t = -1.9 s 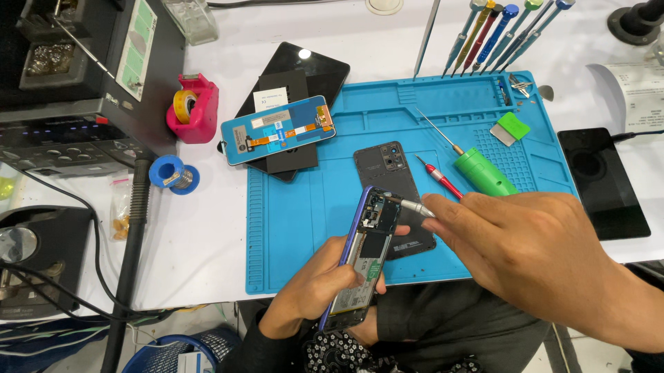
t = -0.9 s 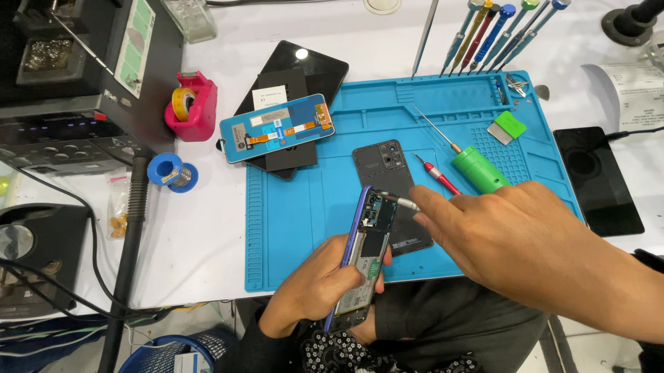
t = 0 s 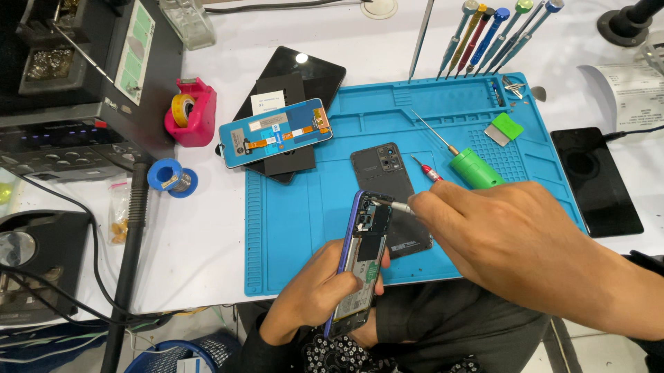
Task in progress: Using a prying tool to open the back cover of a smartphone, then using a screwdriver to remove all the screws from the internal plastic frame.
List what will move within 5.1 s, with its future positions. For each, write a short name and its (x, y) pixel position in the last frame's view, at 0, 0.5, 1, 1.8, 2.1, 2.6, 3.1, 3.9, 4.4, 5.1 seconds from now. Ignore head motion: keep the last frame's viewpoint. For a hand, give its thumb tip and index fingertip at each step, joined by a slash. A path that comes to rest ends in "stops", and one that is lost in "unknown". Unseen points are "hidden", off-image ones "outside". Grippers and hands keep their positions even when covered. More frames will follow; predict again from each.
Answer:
silver precision screwdriver: (409, 209) (411, 208) (414, 213) (436, 208) (420, 236) (415, 230) (412, 227) (414, 229) (414, 229) (425, 219)
left hand: (358, 280)/(388, 272) (358, 282)/(386, 271) (358, 280)/(386, 271) (359, 273)/(401, 236) (359, 277)/(398, 244) (360, 277)/(400, 234) (357, 278)/(403, 243) (361, 279)/(388, 269) (360, 280)/(387, 268) (358, 275)/(394, 253)
right hand: (440, 211)/(450, 223) (420, 223)/(463, 230) (418, 238)/(402, 183) (443, 225)/(453, 209) (428, 251)/(456, 251) (430, 248)/(426, 230) (428, 242)/(425, 228) (453, 239)/(417, 219) (411, 266)/(410, 206) (437, 239)/(442, 220)

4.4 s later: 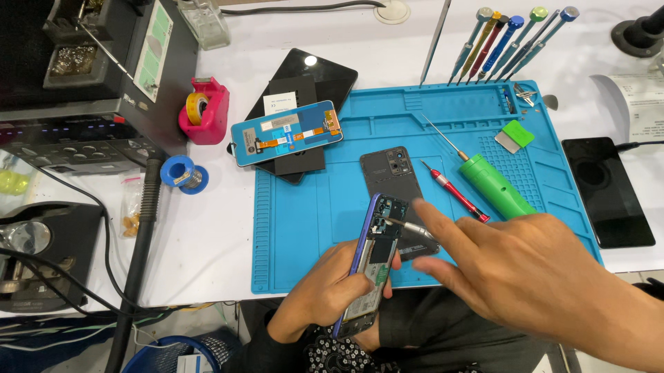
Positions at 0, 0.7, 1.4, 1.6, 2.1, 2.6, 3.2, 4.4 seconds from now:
silver precision screwdriver: (424, 232) (436, 223) (422, 250) (414, 247) (411, 245) (403, 246) (408, 251) (413, 250)
left hand: (369, 281)/(397, 270) (368, 276)/(403, 256) (370, 279)/(413, 239) (366, 283)/(389, 287) (366, 280)/(390, 287) (368, 279)/(398, 267) (368, 282)/(395, 269) (371, 278)/(403, 264)
right hand: (421, 269)/(421, 209) (447, 243)/(453, 225) (441, 269)/(436, 247) (430, 267)/(417, 242) (429, 264)/(419, 240) (474, 275)/(412, 241) (409, 291)/(413, 233) (429, 269)/(424, 248)

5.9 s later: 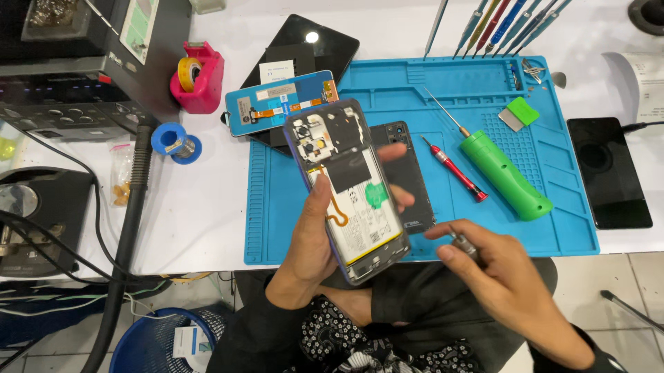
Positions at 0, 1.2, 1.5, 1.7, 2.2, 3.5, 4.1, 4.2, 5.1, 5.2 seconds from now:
purple smartphone with exposed battery: (348, 192) (370, 276) (363, 257) (363, 256) (366, 265) (377, 282) (375, 272) stops
silver precision screwdriver: (463, 245) (441, 199) (421, 205) (412, 205) (437, 203) (482, 169) (437, 219) (438, 220) (438, 227) (438, 228)
left hand: (319, 177)/(399, 152) (367, 225)/(440, 230) (350, 205)/(396, 177) (353, 201)/(394, 173) (361, 207)/(403, 180) (378, 220)/(435, 213) (375, 209)/(418, 191) (374, 208)/(416, 192) (389, 227)/(405, 196) (396, 232)/(409, 196)
right hand: (440, 250)/(426, 243) (417, 213)/(399, 213) (438, 229)/(422, 195) (434, 226)/(412, 198) (447, 225)/(430, 191) (462, 194)/(468, 148) (459, 241)/(438, 208) (461, 242)/(440, 208) (457, 249)/(436, 217) (460, 252)/(443, 221)

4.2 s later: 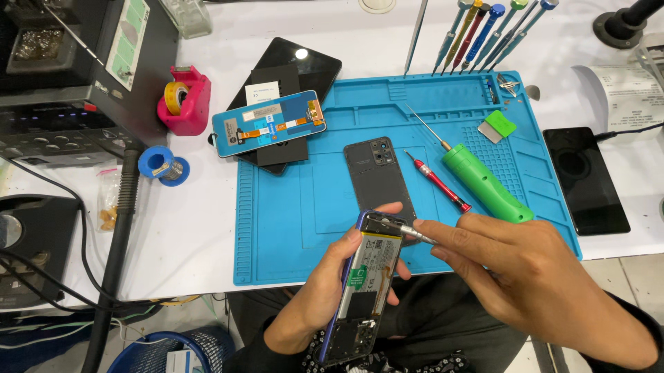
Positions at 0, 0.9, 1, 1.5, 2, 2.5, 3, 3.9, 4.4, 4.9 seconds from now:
purple smartphone with exposed battery: (362, 288) (357, 290) (358, 290) (355, 293) (356, 287) (359, 280) (358, 280) (370, 286) (364, 288) (331, 270)
silver precision screwdriver: (419, 234) (422, 240) (422, 241) (409, 237) (424, 231) (437, 227) (436, 229) (405, 240) (370, 250) (406, 191)
left hand: (358, 224)/(400, 206) (373, 243)/(389, 210) (380, 247)/(393, 211) (378, 251)/(389, 209) (377, 241)/(391, 200) (383, 231)/(395, 195) (384, 229)/(396, 196) (388, 251)/(418, 259) (377, 241)/(406, 268) (331, 239)/(360, 205)
right hand: (442, 255)/(420, 223) (441, 261)/(420, 231) (444, 264)/(426, 234) (447, 257)/(414, 231) (441, 246)/(439, 237) (437, 249)/(435, 201) (446, 243)/(451, 219) (403, 222)/(394, 205) (385, 221)/(385, 225) (403, 200)/(392, 192)

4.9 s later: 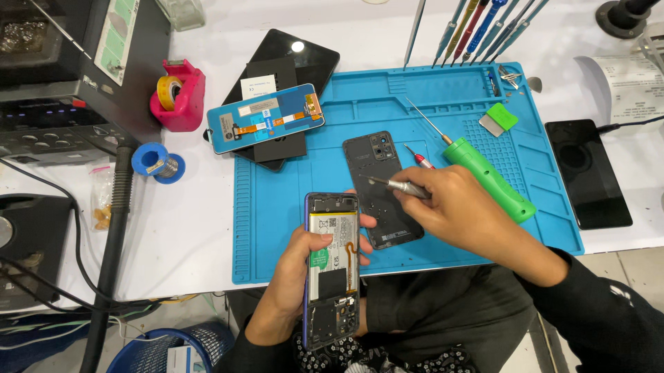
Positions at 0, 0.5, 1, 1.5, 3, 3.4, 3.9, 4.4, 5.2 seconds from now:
purple smartphone with exposed battery: (332, 269) (347, 274) (351, 280) (356, 285) (350, 280) (348, 275) (347, 277) (351, 284) (347, 283)
silver precision screwdriver: (407, 188) (408, 216) (413, 220) (400, 218) (423, 226) (415, 227) (417, 227) (409, 233) (416, 232)
left hand: (332, 238)/(361, 203) (355, 244)/(380, 194) (365, 254)/(383, 199) (368, 253)/(389, 203) (364, 252)/(379, 200) (360, 256)/(397, 219) (358, 257)/(394, 216) (359, 273)/(397, 223) (360, 269)/(397, 239)
right hand: (405, 197)/(393, 189) (421, 230)/(401, 207) (428, 231)/(408, 214) (472, 239)/(408, 219) (431, 242)/(428, 221) (428, 240)/(426, 223) (428, 243)/(424, 223) (453, 264)/(414, 222) (429, 243)/(465, 255)

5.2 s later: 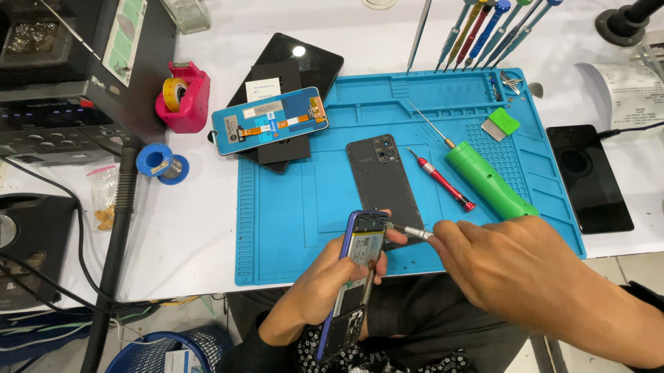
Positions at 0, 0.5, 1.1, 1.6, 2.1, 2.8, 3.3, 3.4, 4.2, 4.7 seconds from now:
silver precision screwdriver: (420, 234) (424, 235) (433, 224) (376, 262) (402, 233) (431, 211) (428, 222) (428, 223) (421, 227) (418, 225)
left hand: (365, 270)/(401, 241) (363, 268)/(398, 233) (361, 265)/(403, 231) (360, 259)/(385, 261) (359, 260)/(383, 264) (355, 263)/(389, 223) (353, 262)/(387, 213) (353, 263)/(391, 217) (360, 269)/(394, 222) (361, 270)/(395, 225)
right hand: (433, 245)/(470, 257) (427, 257)/(429, 218) (445, 240)/(447, 227) (388, 224)/(381, 214) (393, 210)/(395, 211) (447, 231)/(429, 201) (449, 238)/(431, 217) (449, 239)/(432, 220) (438, 246)/(434, 227) (441, 241)/(416, 217)

